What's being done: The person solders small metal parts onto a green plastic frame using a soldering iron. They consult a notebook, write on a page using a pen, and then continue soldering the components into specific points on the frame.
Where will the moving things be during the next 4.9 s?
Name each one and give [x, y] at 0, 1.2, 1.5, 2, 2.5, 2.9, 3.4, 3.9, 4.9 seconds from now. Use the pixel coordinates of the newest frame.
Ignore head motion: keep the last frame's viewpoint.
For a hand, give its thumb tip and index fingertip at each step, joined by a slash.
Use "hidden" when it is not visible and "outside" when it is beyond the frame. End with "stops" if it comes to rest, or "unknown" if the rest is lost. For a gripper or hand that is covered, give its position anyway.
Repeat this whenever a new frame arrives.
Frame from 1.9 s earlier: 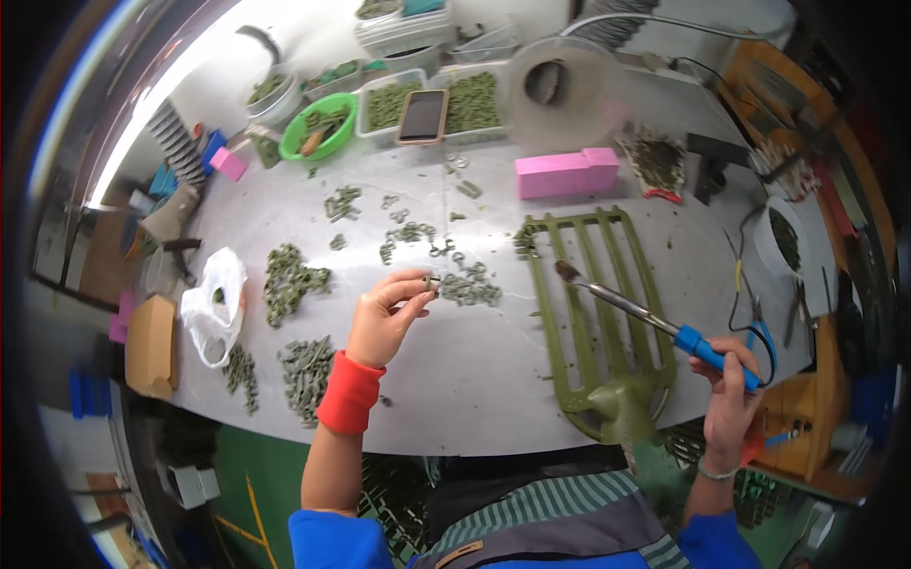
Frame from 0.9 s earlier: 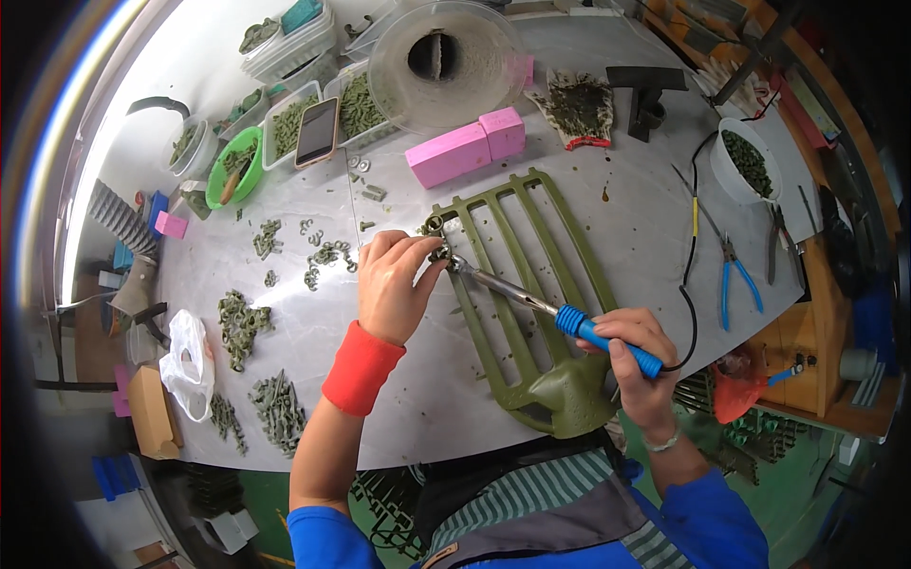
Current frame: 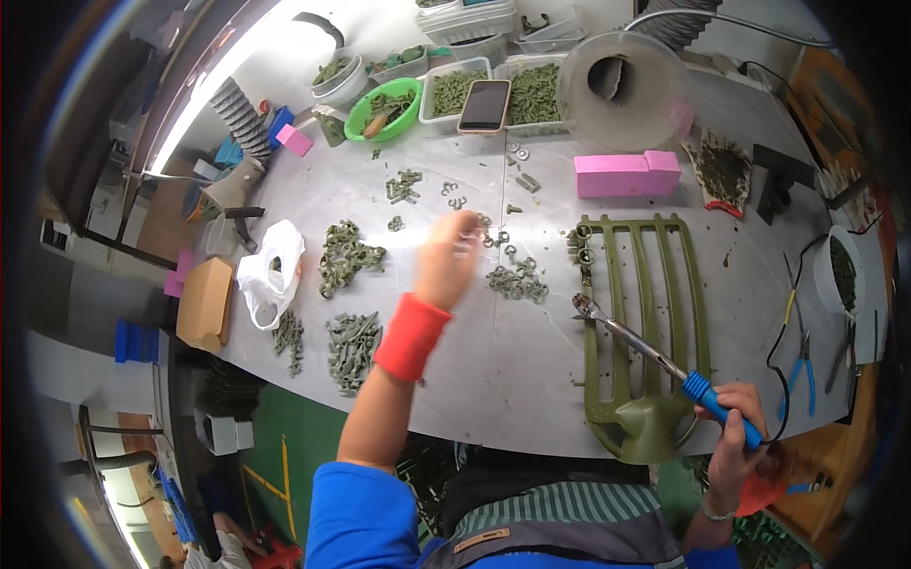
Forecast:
blue-handled soldering iron: [680, 374] [688, 380] [687, 382] [670, 371] [680, 394] [683, 401] [691, 403] [695, 402] [671, 386]
small green ring-shaped part: hidden [483, 286] [551, 295] [587, 284] stops
small green ring-shaped part: hidden [414, 273] [414, 273] [414, 273] [414, 273] [414, 273] [459, 279] [547, 304] [589, 304]
left hand: [480, 235]/[478, 222] [482, 295]/[485, 275] [553, 312]/[568, 288] [581, 294]/[588, 274] [581, 289]/[589, 270] [415, 276]/[405, 250] [440, 268]/[454, 263] [545, 318]/[556, 287] [579, 313]/[589, 290]
right hand: [731, 410]/[719, 401] [746, 418]/[731, 407] [733, 425]/[723, 413] [702, 414]/[698, 400] [718, 433]/[713, 421] [735, 441]/[724, 430] [741, 443]/[732, 433] [741, 444]/[732, 433] [703, 426]/[700, 413]

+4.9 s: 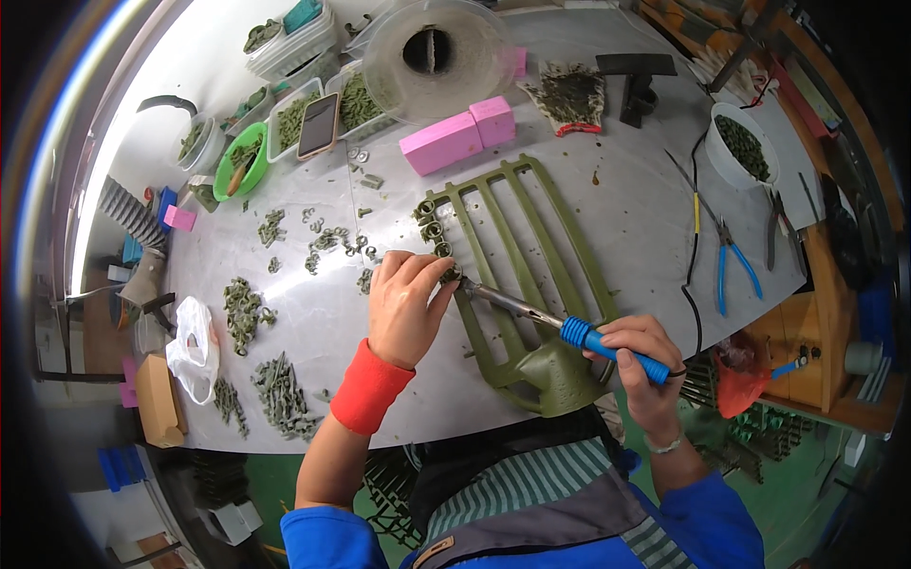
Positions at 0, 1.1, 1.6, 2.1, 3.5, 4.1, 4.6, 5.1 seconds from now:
blue-handled soldering iron: [561, 326] [592, 348] [613, 338] [604, 350] [539, 237] [593, 268] [610, 289] [625, 276]
small green ring-shaped part: hidden [266, 309] [276, 306] [423, 315] [447, 197] [454, 196] stops
left hand: [450, 286]/[449, 261] [274, 309]/[268, 304] [268, 305]/[272, 296] [429, 328]/[428, 295] [447, 210]/[446, 191] [343, 223]/[336, 211] [254, 261]/[251, 250] [249, 292]/[256, 287]
right hand: [615, 354]/[606, 342] [676, 362]/[661, 355] [705, 354]/[688, 349] [681, 373]/[665, 364] [584, 263]/[577, 253] [665, 290]/[648, 284] [646, 318]/[631, 303] [709, 297]/[691, 298]

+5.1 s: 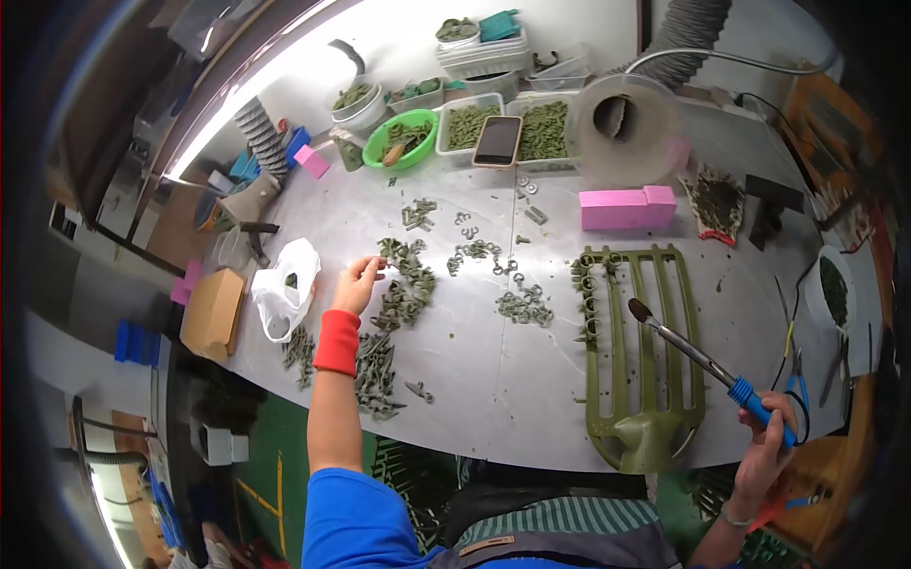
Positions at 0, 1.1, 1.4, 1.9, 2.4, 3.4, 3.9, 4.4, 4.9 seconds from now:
blue-handled soldering iron: [722, 376] [723, 375] [717, 373] [705, 367] [698, 363] [709, 384] [713, 391] [715, 393] [700, 388]
small green ring-shaped part: [382, 263] [488, 256] [598, 280] [610, 279] stops
small green ring-shaped part: hidden hidden hidden hidden hidden hidden [379, 256] [385, 269] [615, 301]
left hand: [375, 261]/[383, 260] [486, 267]/[491, 248] [595, 293]/[608, 268] [607, 293]/[616, 269] [608, 294]/[618, 271] [544, 259]/[544, 243] [387, 255]/[381, 252] [386, 262]/[385, 260] [608, 313]/[616, 289]
right hand: [776, 412]/[763, 408] [775, 411]/[762, 404] [759, 404]/[750, 397] [742, 402]/[736, 394] [731, 399]/[726, 389] [761, 420]/[750, 409] [768, 426]/[757, 418] [770, 427]/[756, 421] [740, 422]/[733, 415]

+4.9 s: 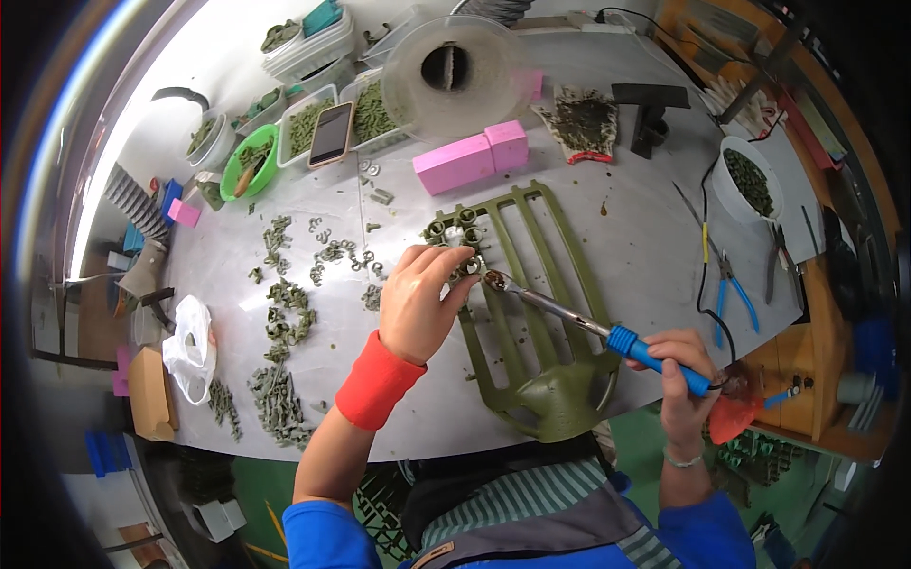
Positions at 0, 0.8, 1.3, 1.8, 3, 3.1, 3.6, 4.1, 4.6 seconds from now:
blue-handled soldering iron: [601, 331] [603, 338] [627, 344] [629, 349] [611, 355] [608, 354] [591, 342] [631, 364] [655, 348]
small green ring-shaped part: hidden hidden [303, 308] [333, 300] [460, 294] [475, 291] [488, 284] stops
left hand: [471, 278]/[471, 250] [479, 274]/[478, 249] [310, 309]/[300, 306] [336, 310]/[335, 292] [462, 307]/[469, 276] [469, 303]/[474, 274] [483, 296]/[485, 272] [434, 286]/[432, 269] [308, 331]/[300, 346]
right hand: [664, 357]/[653, 351] [660, 365]/[649, 355] [702, 369]/[687, 360] [704, 373]/[690, 363] [672, 388]/[662, 376] [667, 386]/[658, 375] [641, 374]/[634, 363] [704, 387]/[691, 378] [731, 374]/[715, 368]

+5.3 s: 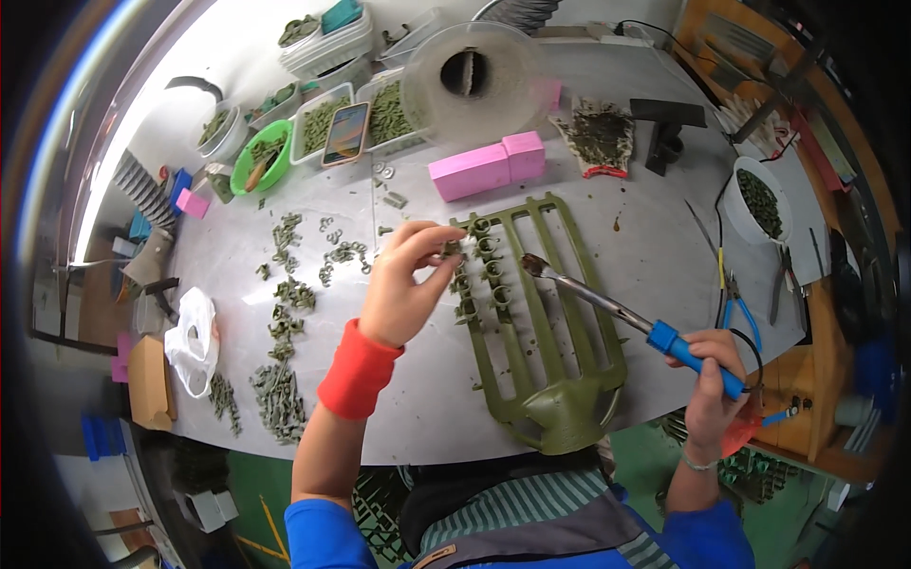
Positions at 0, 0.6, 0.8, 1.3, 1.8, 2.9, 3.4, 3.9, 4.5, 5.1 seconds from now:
blue-handled soldering iron: [643, 326] [601, 285] [599, 280] [635, 315] [644, 325] [640, 327] [626, 320] [609, 306] [651, 339] [661, 343]
small green ring-shaped part: [451, 249] [511, 225] stops
small green ring-shaped part: hidden hidden hidden hidden hidden [350, 228] [518, 247] stops
left hand: [453, 261]/[457, 235] [503, 233]/[509, 214] [503, 233]/[509, 214] [426, 214]/[422, 194] [275, 250]/[268, 260] [355, 240]/[355, 222] [512, 263]/[520, 234] [510, 255]/[517, 231] [364, 219]/[360, 208] [260, 269]/[260, 275]
right hand: [704, 359]/[694, 352] [647, 320]/[638, 309] [641, 314]/[634, 304] [698, 350]/[687, 337] [712, 358]/[698, 347] [702, 358]/[691, 350] [672, 354]/[667, 344] [651, 340]/[646, 329] [718, 366]/[706, 359] [730, 371]/[716, 364]

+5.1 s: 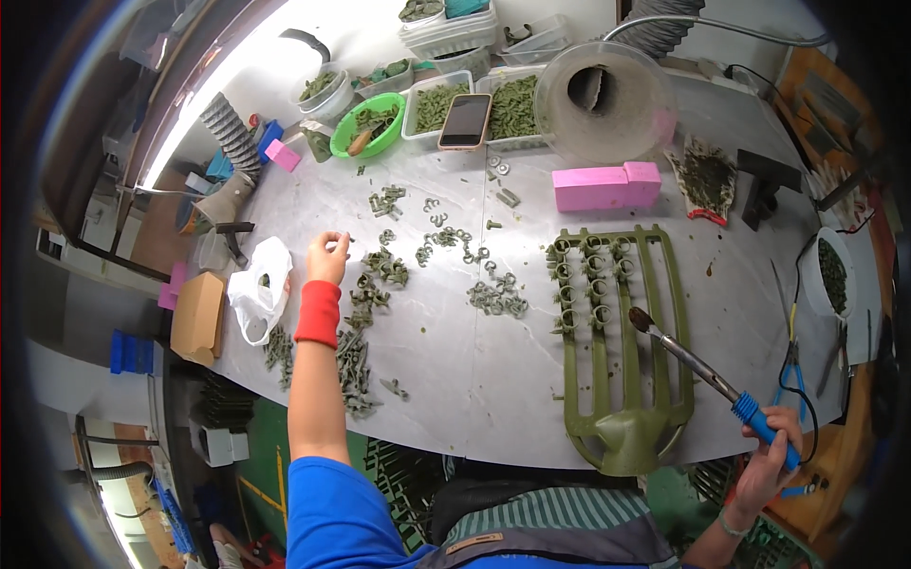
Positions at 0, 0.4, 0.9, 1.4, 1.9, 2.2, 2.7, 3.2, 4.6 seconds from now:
blue-handled soldering iron: [727, 391] [727, 396] [719, 398] [704, 388] [699, 382] [716, 402] [722, 408] [721, 411] [739, 416]
small green ring-shaped part: [346, 239] [528, 274] [598, 306] [625, 296] stops
small green ring-shaped part: hidden hidden hidden hidden hidden hidden [383, 272] [448, 274] [627, 315]
left hand: [350, 234]/[347, 240] [511, 290]/[521, 275] [602, 312]/[608, 299] [613, 307]/[627, 283] [614, 302]/[626, 281] [610, 298]/[619, 276] [392, 268]/[381, 276] [451, 281]/[451, 262] [501, 256]/[501, 246]
right hand: [778, 431]/[768, 422] [774, 436]/[764, 424] [759, 437]/[753, 426] [741, 432]/[734, 419] [727, 423]/[728, 410] [762, 441]/[754, 434] [771, 445]/[763, 435] [767, 451]/[761, 442] [782, 456]/[776, 444]

